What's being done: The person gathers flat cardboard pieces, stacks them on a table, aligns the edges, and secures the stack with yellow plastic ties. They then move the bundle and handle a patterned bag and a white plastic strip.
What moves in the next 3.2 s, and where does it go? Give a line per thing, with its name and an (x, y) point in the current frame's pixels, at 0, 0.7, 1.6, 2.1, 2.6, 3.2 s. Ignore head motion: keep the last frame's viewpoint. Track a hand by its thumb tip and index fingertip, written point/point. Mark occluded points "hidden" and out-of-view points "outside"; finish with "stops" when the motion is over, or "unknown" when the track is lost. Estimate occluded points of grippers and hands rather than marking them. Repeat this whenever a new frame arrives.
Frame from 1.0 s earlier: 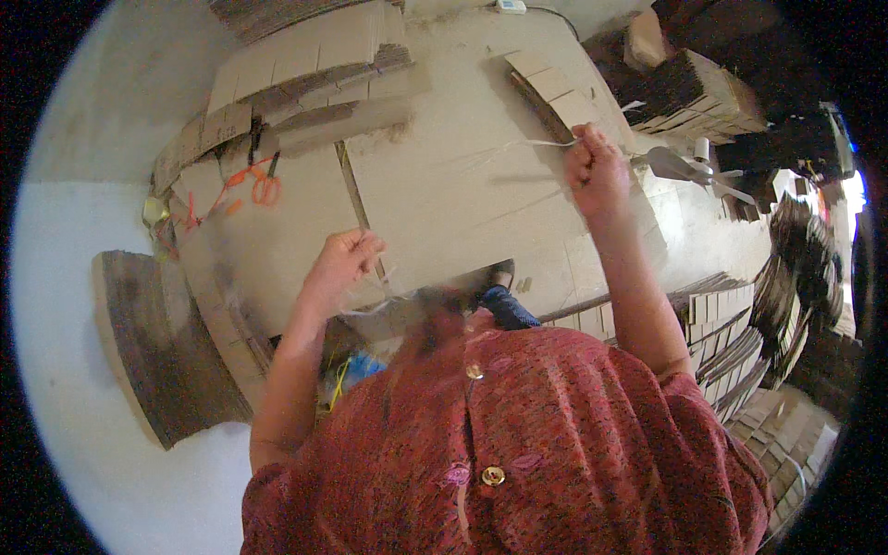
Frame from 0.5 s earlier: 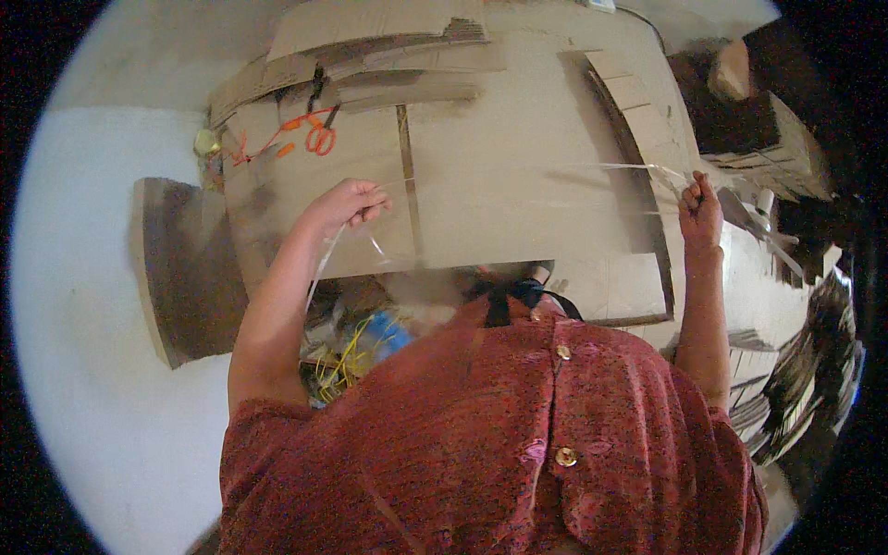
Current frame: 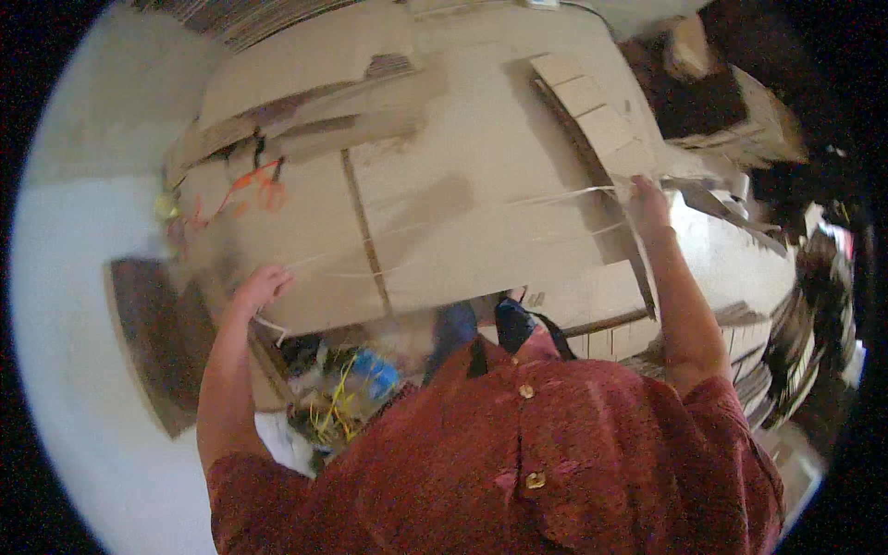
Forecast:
white plastic strip: (465, 222) (448, 209) (517, 174) stops
stack of long flat cardboard pieces: (615, 153) (615, 153) (650, 180) (642, 232) (655, 250) (715, 382)
left hand: (289, 274)/(288, 282) (295, 218)/(291, 216) (511, 269)/(506, 265) (577, 213)/(571, 216) (557, 259)/(558, 242) (636, 362)/(645, 345)
right hand: (637, 181)/(633, 179) (574, 189)/(577, 189) (642, 231)/(659, 225) (621, 251)/(625, 253) (620, 325)/(633, 315) (624, 420)/(639, 412)

